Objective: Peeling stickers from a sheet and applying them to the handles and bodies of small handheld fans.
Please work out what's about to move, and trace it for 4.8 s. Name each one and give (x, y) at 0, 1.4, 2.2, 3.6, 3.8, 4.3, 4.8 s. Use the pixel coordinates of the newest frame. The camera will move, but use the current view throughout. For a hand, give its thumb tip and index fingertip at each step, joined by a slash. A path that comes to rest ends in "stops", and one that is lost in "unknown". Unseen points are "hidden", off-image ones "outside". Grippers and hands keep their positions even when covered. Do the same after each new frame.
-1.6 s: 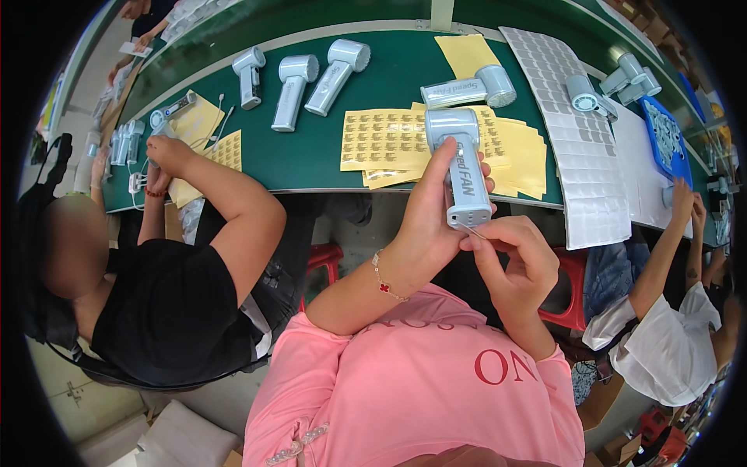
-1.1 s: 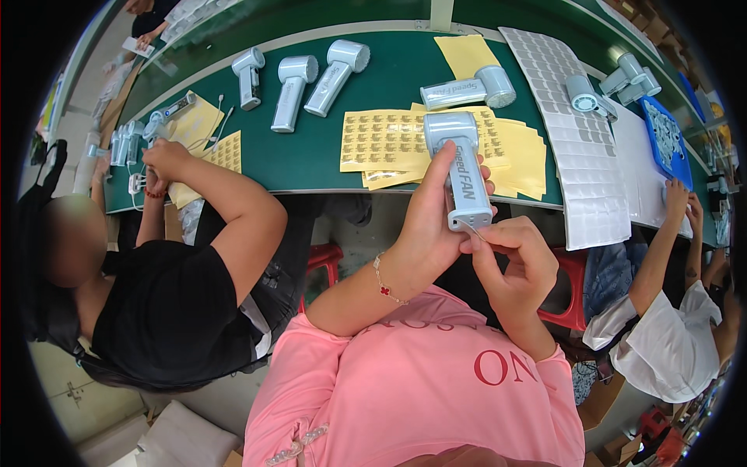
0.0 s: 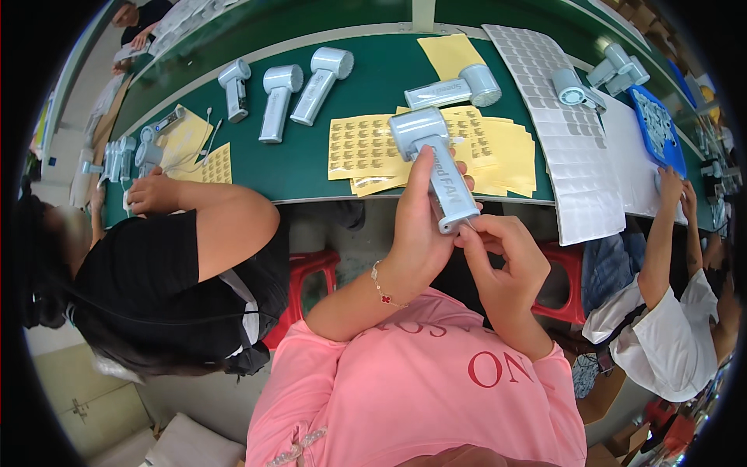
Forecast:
light blue handheld fan: (437, 167) (350, 62) (355, 81) stops
light blue handheld fan: (455, 89) (455, 89) (469, 95) (360, 146) (380, 149) (386, 155) (393, 160)
left hand: (422, 149)/(453, 151) (367, 86)/(342, 72) (388, 111)/(377, 108) (350, 139)/(381, 137) (363, 143)/(397, 143) unknown
right hand: (462, 230)/(473, 223) (490, 171)/(492, 159) (477, 119)/(467, 81) (524, 147)/(526, 141) (572, 137)/(573, 133) (577, 140)/(569, 126) (577, 141)/(566, 125)

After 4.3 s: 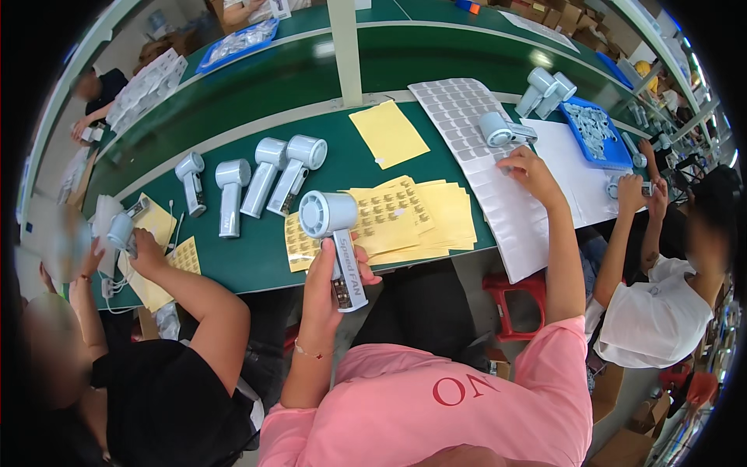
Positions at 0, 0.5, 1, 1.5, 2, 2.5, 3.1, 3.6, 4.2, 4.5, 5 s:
light blue handheld fan: (331, 242) (338, 247) (334, 238) (334, 238) (341, 246) (345, 246) (347, 250) (347, 249) (348, 251) (351, 252) (357, 262)
small grey sticker: hidden hidden hidden (437, 275) (385, 290) (378, 298) (373, 294) (374, 293) (377, 294) (380, 293) (382, 308)
right hand: (513, 176)/(503, 165) (514, 176)/(501, 165) (519, 171)/(518, 167) (450, 268)/(447, 262) (398, 297)/(394, 278) (388, 302)/(382, 290) (386, 299)/(382, 289) (386, 299)/(383, 289) (386, 301)/(385, 289) (386, 299)/(388, 291) (388, 303)/(390, 259)

